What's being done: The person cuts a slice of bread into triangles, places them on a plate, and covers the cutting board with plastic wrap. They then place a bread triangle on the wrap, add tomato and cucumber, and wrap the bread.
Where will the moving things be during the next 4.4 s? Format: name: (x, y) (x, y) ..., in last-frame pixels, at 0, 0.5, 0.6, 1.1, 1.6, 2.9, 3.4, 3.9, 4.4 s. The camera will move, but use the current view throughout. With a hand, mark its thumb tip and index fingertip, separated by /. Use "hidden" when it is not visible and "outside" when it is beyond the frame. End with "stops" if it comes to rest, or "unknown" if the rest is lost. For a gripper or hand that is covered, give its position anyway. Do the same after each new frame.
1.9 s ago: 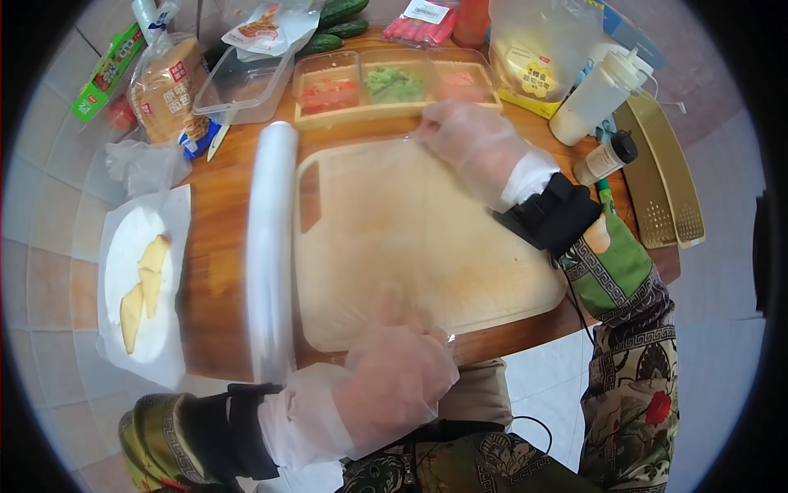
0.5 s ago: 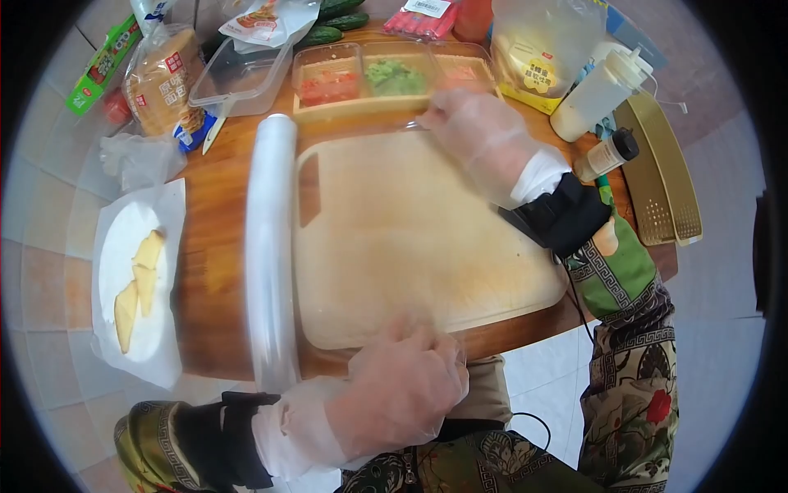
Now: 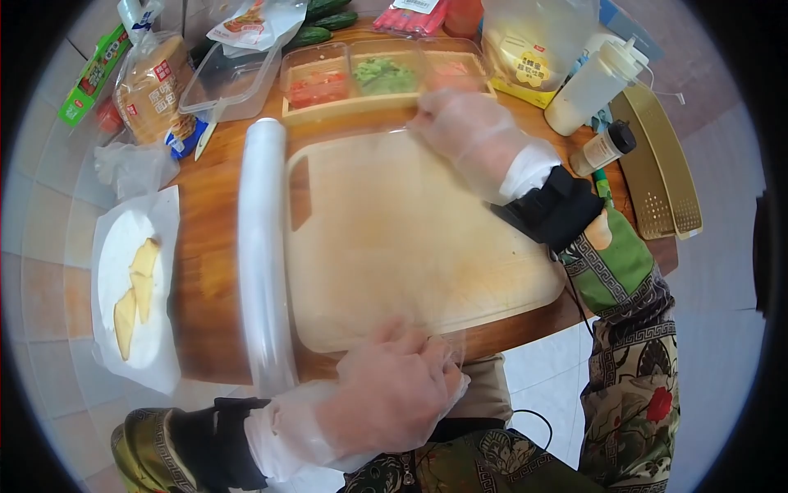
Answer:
left hand: (451, 395)/(434, 381) (436, 376)/(431, 370) (440, 383)/(438, 377) (441, 382)/(427, 387) (445, 382)/(433, 382) (456, 378)/(440, 374) (456, 374)/(438, 374) (457, 372)/(440, 372) (493, 424)/(506, 400)
right hand: (451, 141)/(434, 129) (446, 139)/(431, 131) (442, 138)/(428, 132) (418, 122)/(428, 119) (408, 108)/(418, 123) (420, 150)/(411, 131) (460, 147)/(445, 120) (402, 206)/(411, 185) (403, 217)/(409, 185)

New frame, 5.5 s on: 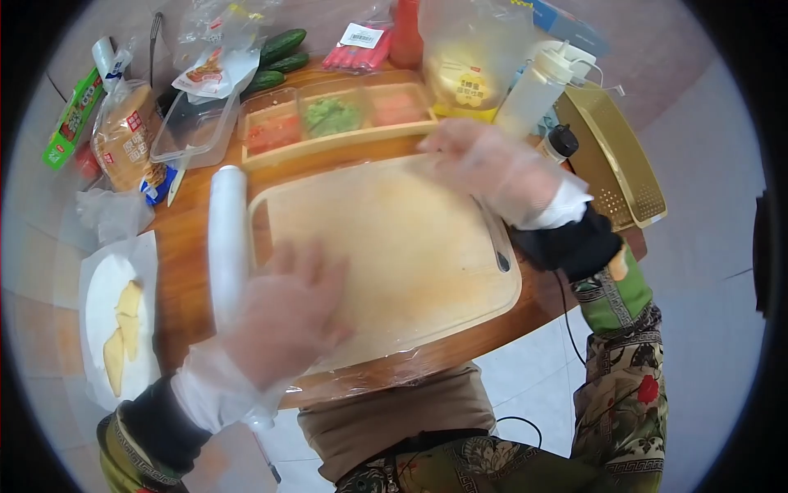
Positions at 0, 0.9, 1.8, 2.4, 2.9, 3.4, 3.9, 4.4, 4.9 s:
roll of plastic wrap: (229, 271) (229, 271) (229, 271) (229, 271) (229, 271) (234, 298) (241, 298) (226, 301) (234, 298)
sheet of clear plastic wrap: (351, 269) (335, 275) (331, 275) (334, 277) (336, 278) (327, 281) stops
kitchen knife with a pale handle: hidden (483, 187) (348, 188) (339, 212) (356, 218) (391, 212) (280, 256) (266, 235) (254, 237)
left hand: (345, 331)/(339, 259) (342, 329)/(335, 258) (342, 317)/(340, 250) (348, 325)/(334, 262) (347, 318)/(331, 261) (208, 262)/(178, 212) (221, 270)/(191, 224) (230, 269)/(220, 204) (254, 280)/(253, 266)
right hand: (434, 167)/(439, 157) (522, 231)/(516, 203) (395, 223)/(389, 196) (377, 253)/(373, 193) (387, 254)/(386, 198) (415, 254)/(418, 198) (328, 307)/(332, 238) (314, 297)/(325, 232) (307, 305)/(305, 237)

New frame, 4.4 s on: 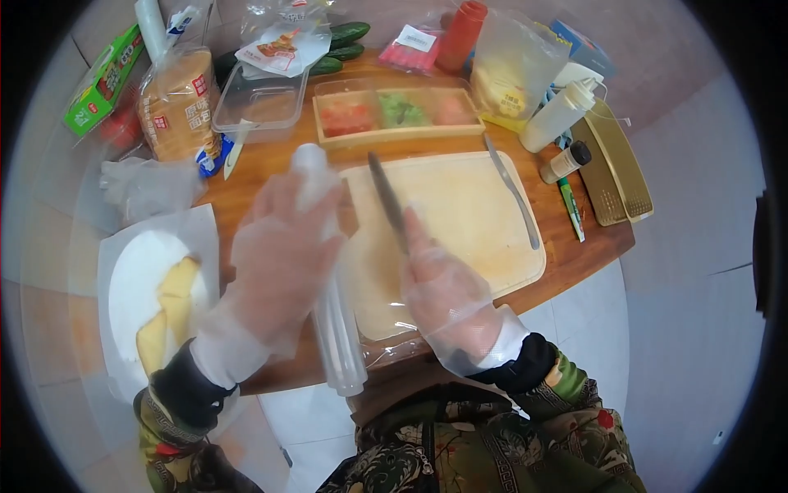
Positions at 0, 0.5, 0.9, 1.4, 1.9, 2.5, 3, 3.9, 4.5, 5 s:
kitchen knife with a pale handle: (393, 210) (379, 213) (375, 211) (373, 211) (370, 201) (372, 205) (377, 216) (384, 233) (384, 238) (391, 256)
left hand: (332, 240)/(332, 179) (353, 251)/(351, 238) (356, 259)/(354, 237) (357, 258)/(355, 230) (352, 258)/(354, 232) (353, 255)/(355, 230) (352, 256)/(353, 230) (376, 186)/(389, 180) (364, 183)/(376, 188) (367, 182)/(383, 186)
right hand: (410, 264)/(419, 211) (400, 272)/(403, 214) (396, 270)/(395, 211) (396, 275)/(397, 211) (401, 284)/(390, 210) (391, 269)/(393, 213) (400, 291)/(400, 227) (403, 307)/(405, 239) (403, 306)/(406, 239) (410, 336)/(419, 267)

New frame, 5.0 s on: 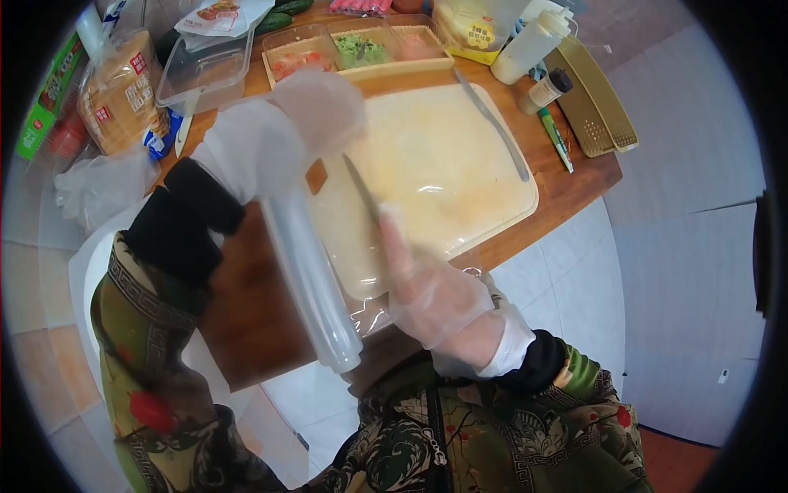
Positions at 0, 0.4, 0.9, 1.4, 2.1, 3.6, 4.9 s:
roll of plastic wrap: (297, 246) (297, 246) (297, 246) (297, 246) (297, 246) (286, 239) (276, 244)
kitchen knife with a pale handle: (369, 202) (385, 231) (396, 253) (401, 262) (403, 262) (491, 114) (474, 169)
left hand: (331, 127)/(350, 130) (323, 124)/(343, 125) (344, 126)/(346, 124) (356, 130)/(345, 118) (349, 132)/(342, 119) (281, 190)/(233, 143) (312, 238)/(252, 191)
right hand: (405, 290)/(403, 210) (421, 312)/(420, 241) (433, 333)/(433, 272) (441, 341)/(439, 279) (445, 344)/(440, 282) (490, 150)/(487, 141) (483, 211)/(473, 207)

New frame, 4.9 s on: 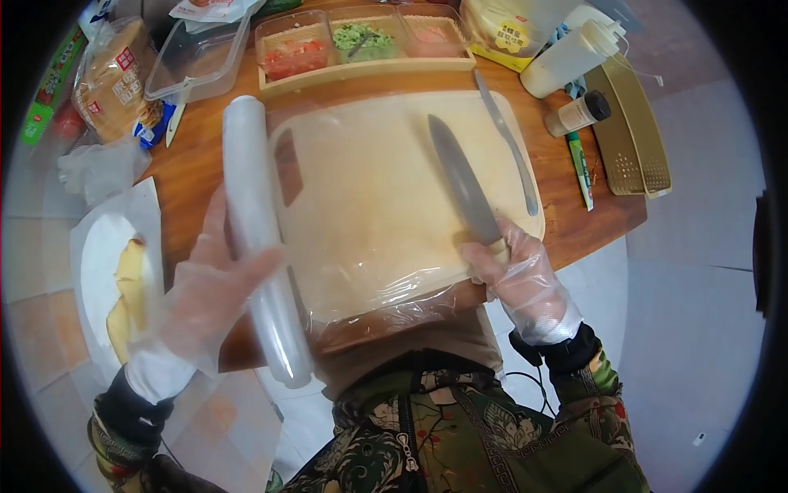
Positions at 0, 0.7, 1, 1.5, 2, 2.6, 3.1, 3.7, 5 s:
roll of plastic wrap: (257, 240) (258, 241) (259, 243) (258, 242) (259, 243) (264, 251) (264, 255) (268, 255) (282, 255)
kitchen knife with a pale handle: (470, 197) (471, 226) (474, 223) (472, 224) (465, 230) (470, 244) (506, 160) (395, 169) (343, 208)
left hand: (274, 255)/(228, 194) (277, 251)/(235, 194) (277, 250)/(237, 190) (273, 250)/(232, 188) (275, 250)/(234, 189) (280, 266)/(228, 193) (280, 273)/(228, 198) (263, 244)/(286, 190) (284, 259)/(297, 229)
right hand: (469, 250)/(463, 239) (459, 273)/(462, 266) (456, 273)/(464, 269) (455, 279)/(461, 271) (461, 288)/(455, 268) (467, 304)/(460, 285) (496, 222)/(497, 211) (422, 218)/(411, 152) (367, 271)/(365, 191)

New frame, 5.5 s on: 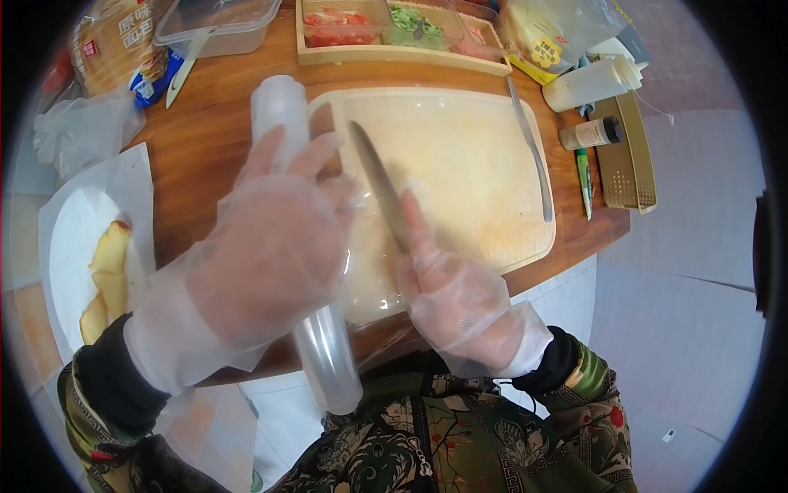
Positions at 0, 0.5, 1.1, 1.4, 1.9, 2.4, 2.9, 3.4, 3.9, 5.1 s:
roll of plastic wrap: (302, 246) (301, 245) (301, 247) (301, 246) (300, 248) (299, 251) (299, 255) (298, 259) (302, 265) (307, 260)
kitchen knife with a pale handle: (388, 201) (407, 200) (384, 190) (384, 186) (381, 183) (373, 155) (355, 123) (370, 159) (356, 125) (516, 139)
left hand: (321, 247)/(341, 216) (323, 246)/(340, 214) (324, 247)/(338, 218) (322, 248)/(337, 219) (323, 251)/(333, 219) (317, 254)/(334, 222) (313, 253)/(320, 230) (317, 256)/(343, 222) (326, 252)/(335, 226) (298, 120)/(317, 83)
right hand: (410, 271)/(423, 186) (422, 268)/(441, 182) (405, 258)/(418, 170) (407, 253)/(421, 171) (395, 246)/(406, 165) (420, 255)/(404, 149) (375, 196)/(384, 110) (401, 267)/(390, 173) (366, 200)/(380, 116) (528, 176)/(538, 141)

